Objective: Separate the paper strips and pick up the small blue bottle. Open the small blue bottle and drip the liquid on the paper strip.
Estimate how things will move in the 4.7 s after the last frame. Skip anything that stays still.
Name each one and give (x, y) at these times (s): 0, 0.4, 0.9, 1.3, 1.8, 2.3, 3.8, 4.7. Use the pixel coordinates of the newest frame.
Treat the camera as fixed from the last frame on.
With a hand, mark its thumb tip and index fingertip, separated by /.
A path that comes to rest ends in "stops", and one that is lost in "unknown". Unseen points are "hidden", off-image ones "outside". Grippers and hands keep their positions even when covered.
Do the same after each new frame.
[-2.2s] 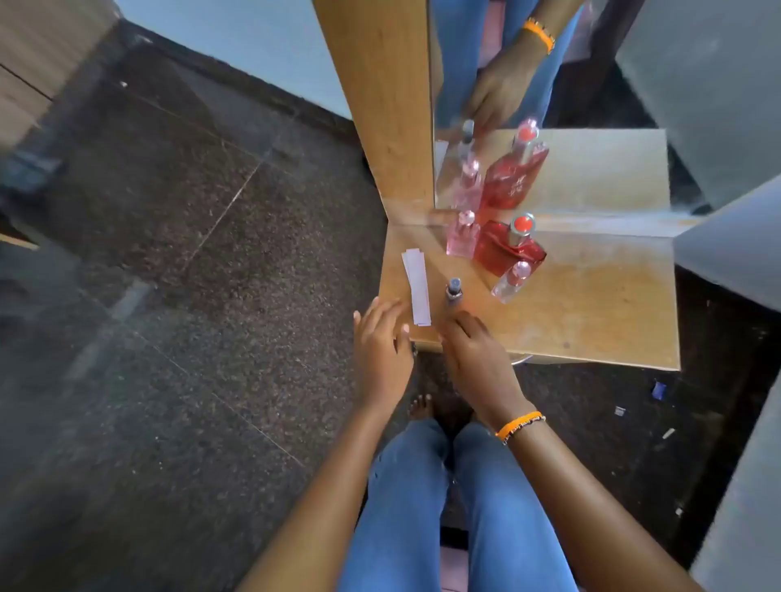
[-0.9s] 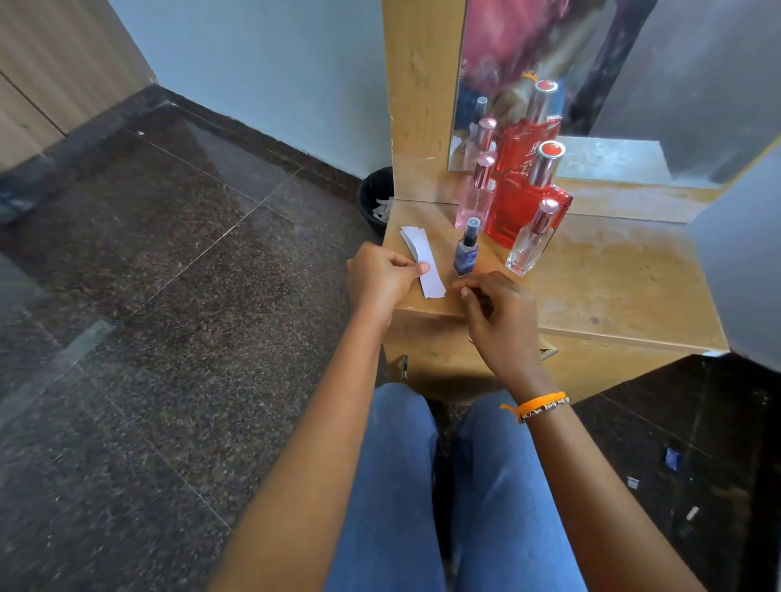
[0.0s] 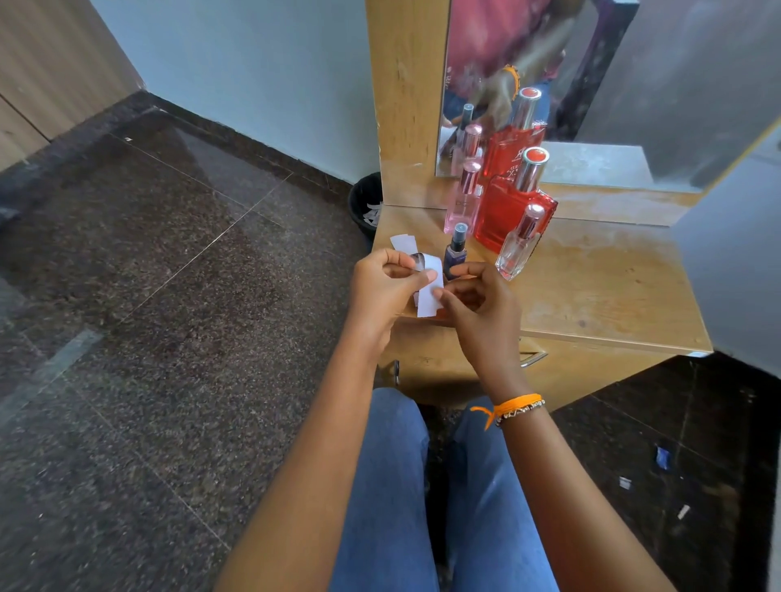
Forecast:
small blue spray bottle: (455, 250) (455, 250) (455, 250) (455, 250) (455, 250) (455, 250) (510, 267) (542, 315)
small clear plastic cap: (460, 229) (460, 229) (460, 229) (460, 229) (460, 229) (460, 229) (521, 249) (558, 275)
white paper strip: (430, 286) (433, 269) (440, 259) (439, 272) (451, 287) (457, 292) (582, 302) (582, 302)
small stack of white paper strips: (406, 250) (406, 250) (414, 268) (412, 264) (415, 257) (414, 257) (407, 262) (407, 262)
left hand: (432, 274)/(417, 265) (414, 263)/(416, 258) (409, 261)/(410, 246) (412, 263)/(406, 249) (422, 253)/(411, 239) (421, 249)/(404, 232) (515, 282)/(518, 267) (546, 286)/(573, 287)
right hand: (436, 287)/(451, 271) (438, 287)/(450, 269) (446, 287)/(443, 241) (442, 298)/(440, 255) (453, 314)/(451, 271) (458, 318)/(454, 276) (564, 259)/(565, 252) (533, 282)/(540, 263)

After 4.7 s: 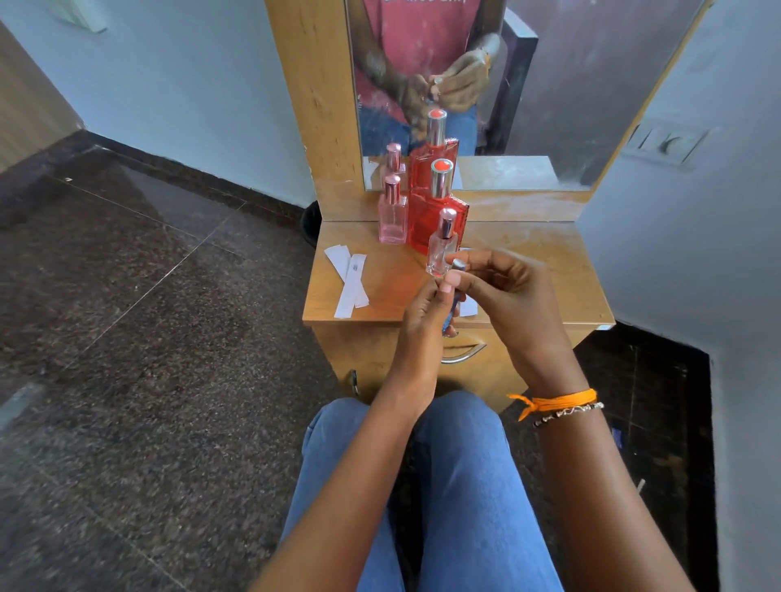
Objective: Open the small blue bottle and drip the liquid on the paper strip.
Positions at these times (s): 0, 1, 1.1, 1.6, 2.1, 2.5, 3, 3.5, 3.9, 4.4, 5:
small blue spray bottle: (453, 302) (446, 301) (446, 301) (483, 294) (513, 279) (516, 282) (514, 288) (514, 291) (511, 294) (494, 304) (489, 314)
small clear plastic cap: (459, 265) (511, 279) (507, 290) hidden hidden hidden hidden hidden hidden hidden (510, 291)
white paper strip: (470, 305) (470, 305) (470, 305) (470, 305) (470, 305) (477, 291) (475, 305) (474, 298) (469, 319) (474, 318) (476, 316)
left hand: (455, 277)/(480, 276) (445, 288)/(466, 278) (444, 292)/(464, 290) (487, 294)/(490, 277) (462, 307)/(477, 278) (471, 310)/(470, 308) (463, 310)/(464, 272) (459, 315)/(468, 285) (454, 315)/(460, 299) (457, 318)/(460, 283) (465, 322)/(437, 293)
right hand: (446, 275)/(448, 257) (510, 279)/(503, 271) (508, 292)/(503, 283) (470, 319)/(479, 275) (499, 297)/(515, 261) (499, 300)/(514, 267) (496, 305)/(515, 272) (497, 308)/(511, 276) (493, 312)/(506, 278) (478, 322)/(484, 291) (474, 329)/(478, 307)

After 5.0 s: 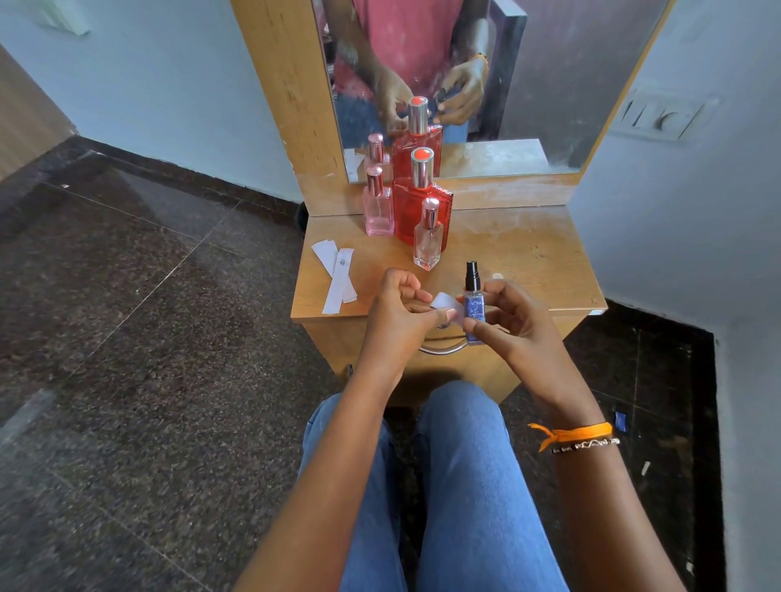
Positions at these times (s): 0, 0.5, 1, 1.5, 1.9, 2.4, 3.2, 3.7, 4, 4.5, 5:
small blue spray bottle: (473, 304) (475, 310) (487, 311) (492, 312) (481, 311) (478, 313) (479, 310) (500, 305) (512, 286) (532, 273) (530, 283)
white paper strip: (450, 308) (447, 302) (441, 308) (442, 331) (447, 343) (448, 343) (451, 345) (450, 331) (465, 304) (462, 296) (464, 281)
left hand: (454, 312)/(423, 285) (444, 290)/(423, 268) (429, 282)/(436, 268) (442, 296)/(433, 268) (448, 304)/(439, 272) (450, 302)/(437, 271) (454, 304)/(440, 274) (454, 294)/(440, 272) (460, 308)/(443, 279) (453, 291)/(463, 287) (461, 283)/(462, 267)
right hand: (460, 320)/(464, 297) (461, 325)/(466, 299) (479, 320)/(462, 298) (473, 320)/(466, 271) (468, 323)/(454, 280) (472, 322)/(456, 282) (473, 319)/(461, 283) (464, 303)/(495, 271) (475, 286)/(510, 252) (502, 272)/(532, 239) (500, 281)/(529, 248)

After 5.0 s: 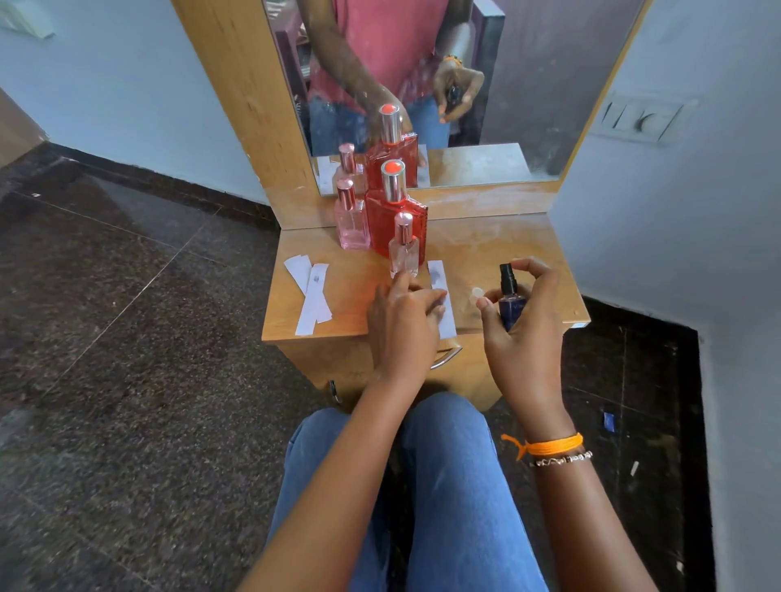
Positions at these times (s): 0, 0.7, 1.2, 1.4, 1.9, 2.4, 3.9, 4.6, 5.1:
small blue spray bottle: (510, 300) (501, 297) (502, 298) (510, 297) (467, 311) (436, 303) (461, 269) (444, 236) (443, 233)
small clear plastic cap: (477, 294) (477, 294) (477, 294) (477, 294) (479, 290) (480, 286) (477, 228) (452, 207) (446, 207)
white paper strip: (442, 299) (445, 300) (447, 284) (442, 290) stops
left hand: (440, 299)/(442, 282) (445, 297)/(450, 285) (450, 297)/(451, 267) (440, 296)/(446, 271) (476, 343)/(475, 316) (432, 329)/(441, 302) (456, 304)/(447, 265) (408, 296)/(410, 271) (394, 281)/(397, 266)
right hand: (479, 298)/(508, 264) (480, 292)/(502, 263) (481, 296)/(501, 268) (486, 294)/(510, 260) (473, 291)/(488, 247) (479, 285)/(470, 271) (452, 261)/(481, 197) (440, 234)/(466, 180) (460, 240)/(483, 216)

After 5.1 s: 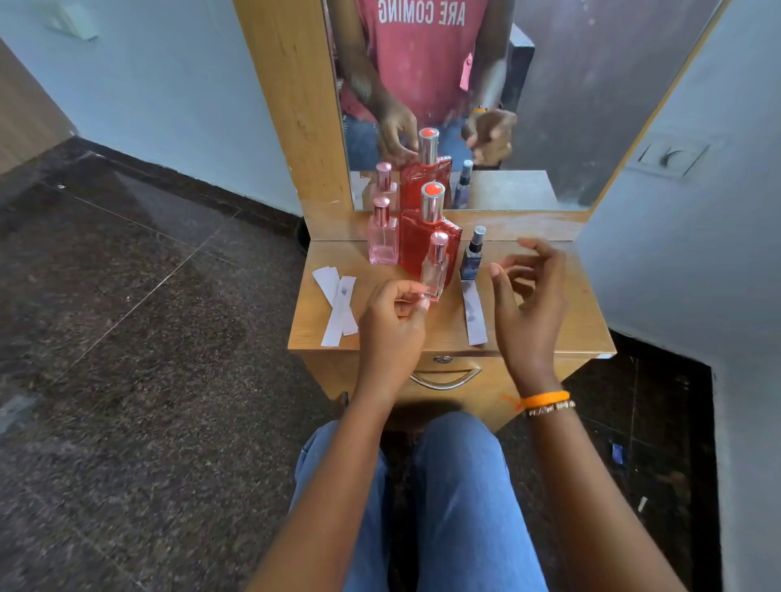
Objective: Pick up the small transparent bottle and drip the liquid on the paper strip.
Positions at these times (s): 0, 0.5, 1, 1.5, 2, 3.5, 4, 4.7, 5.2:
white paper strip: (339, 311) (339, 311) (340, 311) (352, 312) (408, 339) hidden (501, 313) stops
small transparent glass bottle: (434, 273) (434, 273) (434, 273) (434, 273) (434, 273) (433, 278) (436, 303) (480, 310) (547, 308)
metallic pink bottle cap: (438, 245) (438, 245) (438, 245) (438, 245) (438, 245) (439, 249) (497, 248) hidden hidden
left hand: (423, 300)/(428, 286) (320, 309)/(325, 279) (319, 314)/(330, 281) (322, 303)/(334, 276) (410, 306)/(416, 301) (444, 282)/(434, 269) (433, 316)/(432, 282) (475, 318)/(476, 284) (505, 319)/(504, 293)
right hand: (492, 264)/(517, 243) (355, 296)/(353, 281) (354, 297)/(343, 282) (366, 306)/(385, 271) (417, 344)/(429, 315) (460, 266)/(461, 249) (487, 260)/(495, 229) (532, 305)/(543, 267) (546, 304)/(580, 264)

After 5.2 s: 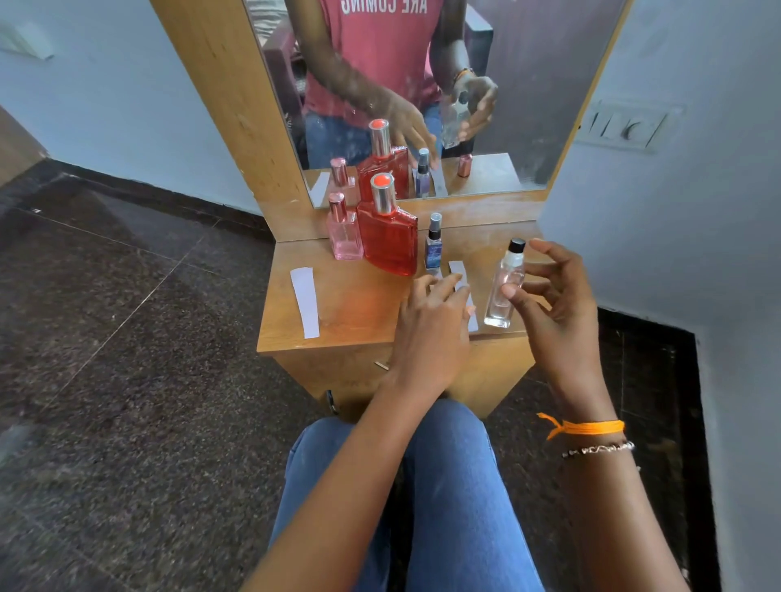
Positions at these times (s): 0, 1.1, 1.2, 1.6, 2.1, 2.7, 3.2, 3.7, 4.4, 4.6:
white paper strip: (465, 294) (475, 326) (479, 328) (472, 324) (467, 336) (466, 345) (463, 344) (464, 343) (474, 316) (470, 321)
small transparent glass bottle: (504, 288) (511, 295) (510, 296) (505, 308) (505, 326) (491, 316) (489, 316) (510, 309) (526, 327) (522, 325)
left hand: (468, 303)/(467, 277) (469, 300)/(473, 288) (467, 301)/(474, 280) (475, 302)/(443, 269) (467, 319)/(466, 276) (470, 331)/(463, 277) (468, 330)/(459, 273) (469, 331)/(457, 270) (478, 297)/(472, 286) (473, 299)/(471, 282)
right hand: (503, 284)/(530, 241) (505, 292)/(540, 246) (505, 292)/(539, 248) (506, 298)/(521, 256) (502, 302)/(505, 265) (467, 327)/(462, 275) (472, 333)/(460, 278) (484, 322)/(484, 269) (502, 340)/(505, 283) (497, 334)/(501, 280)

